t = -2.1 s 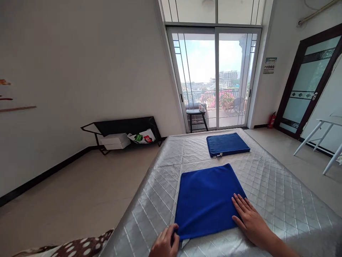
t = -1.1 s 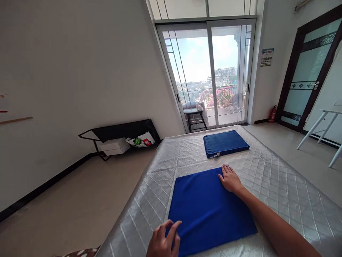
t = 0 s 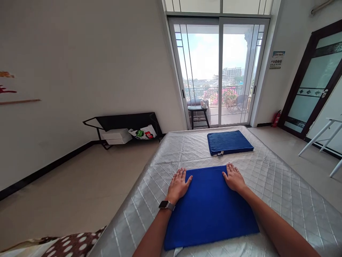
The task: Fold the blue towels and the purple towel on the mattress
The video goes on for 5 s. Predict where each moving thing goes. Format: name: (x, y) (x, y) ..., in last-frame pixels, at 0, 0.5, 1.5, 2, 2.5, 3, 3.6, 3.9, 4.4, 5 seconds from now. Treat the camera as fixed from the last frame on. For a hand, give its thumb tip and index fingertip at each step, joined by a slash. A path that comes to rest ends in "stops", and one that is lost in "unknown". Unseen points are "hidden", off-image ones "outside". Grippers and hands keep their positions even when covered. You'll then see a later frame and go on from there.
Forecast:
left hand: (191, 177)/(185, 169) (208, 175)/(204, 168) (186, 181)/(182, 173) (203, 185)/(201, 175) (203, 196)/(197, 184) (189, 201)/(183, 188) (232, 201)/(227, 186) (210, 203)/(205, 189) (190, 213)/(184, 196) (204, 209)/(197, 193)
right hand: (222, 171)/(226, 163) (222, 171)/(226, 162) (225, 176)/(228, 167) (225, 180)/(228, 170) (225, 180)/(229, 170) (226, 182)/(228, 172) (227, 192)/(226, 180) (225, 191)/(227, 179) (228, 195)/(229, 181) (226, 203)/(229, 188)

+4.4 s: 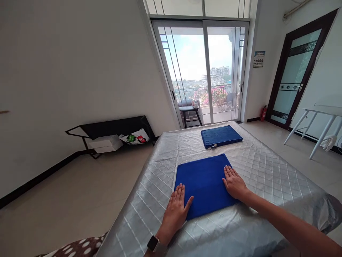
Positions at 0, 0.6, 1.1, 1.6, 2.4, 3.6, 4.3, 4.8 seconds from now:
left hand: (191, 198)/(184, 185) (203, 192)/(195, 181) (214, 193)/(209, 180) (190, 205)/(182, 191) (223, 173)/(219, 165) (188, 178)/(180, 171) (219, 165)/(215, 159) (185, 171)/(179, 165)
right hand: (222, 178)/(223, 168) (221, 185)/(223, 173) (221, 185)/(223, 173) (221, 185)/(224, 173) (218, 171)/(219, 162) (215, 159)/(218, 153) stops

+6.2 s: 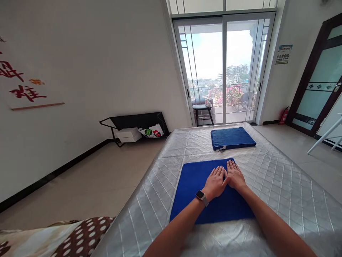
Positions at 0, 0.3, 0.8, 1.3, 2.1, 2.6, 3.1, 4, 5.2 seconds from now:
blue towel: (210, 189) (210, 189) (210, 189) (210, 189) (210, 189) (208, 192) (208, 192) (208, 189) (231, 119)
left hand: (227, 177)/(224, 169) (208, 181)/(203, 172) (192, 189)/(184, 179) (201, 189)/(193, 178) (182, 211)/(180, 194) unknown
right hand: (223, 169)/(227, 161) (223, 169)/(227, 161) (225, 172)/(227, 162) (225, 191)/(230, 178) (224, 192)/(229, 178) (248, 214)/(243, 218) (252, 210)/(248, 216) (253, 198)/(246, 200) (259, 101)/(258, 101)

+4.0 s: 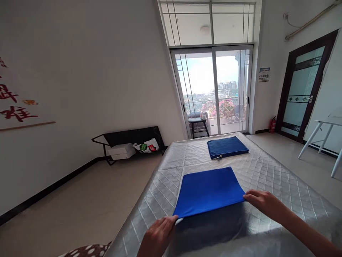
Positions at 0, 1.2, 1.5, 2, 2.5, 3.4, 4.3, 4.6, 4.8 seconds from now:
blue towel: (209, 191) (225, 129) (225, 136) (226, 145) (226, 146) (214, 176) (201, 151) (205, 176) (205, 175)
stack of folded blue towels: (227, 147) (227, 147) (227, 147) (227, 147) (228, 151) (217, 186) (201, 163) (207, 194) (208, 194)
left hand: (174, 224)/(179, 219) (204, 120)/(204, 122) (212, 144)/(213, 145) (212, 157)/(213, 157) (212, 157)/(210, 156) (183, 195)/(183, 193) (172, 166)/(171, 165) unknown
right hand: (248, 196)/(243, 199) (246, 113)/(245, 113) (245, 136)/(242, 136) (246, 151)/(244, 151) (243, 150)/(244, 151) (247, 177)/(245, 178) (229, 152)/(227, 150) (232, 181)/(230, 180) (233, 181)/(231, 181)

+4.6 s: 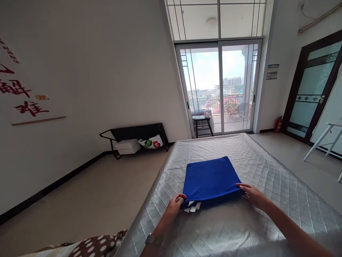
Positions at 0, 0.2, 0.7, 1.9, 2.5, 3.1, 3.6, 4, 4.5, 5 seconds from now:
blue towel: (211, 178) (211, 178) (212, 192) (213, 194) stops
stack of folded blue towels: (214, 199) (215, 200) (217, 224) stops
right hand: (238, 185)/(236, 184) (239, 186)/(237, 185) (243, 208)/(238, 205) (227, 194)/(230, 185) (224, 185)/(227, 176) (223, 170)/(224, 164) stops

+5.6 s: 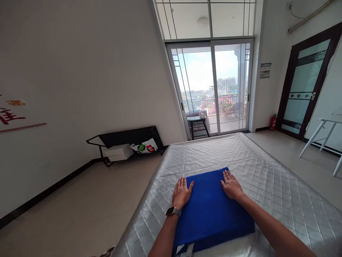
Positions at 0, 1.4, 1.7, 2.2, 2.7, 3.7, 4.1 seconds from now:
left hand: (191, 182)/(184, 178) (195, 198)/(186, 189) (197, 197)/(187, 188) (219, 197)/(212, 186) (198, 215)/(190, 200) (234, 227)/(227, 203) (225, 246)/(229, 224)
right hand: (221, 180)/(223, 171) (222, 186)/(225, 177) (222, 188)/(225, 177) (222, 188)/(225, 178) (222, 189)/(225, 178) (227, 210)/(227, 194) (232, 218)/(223, 206)

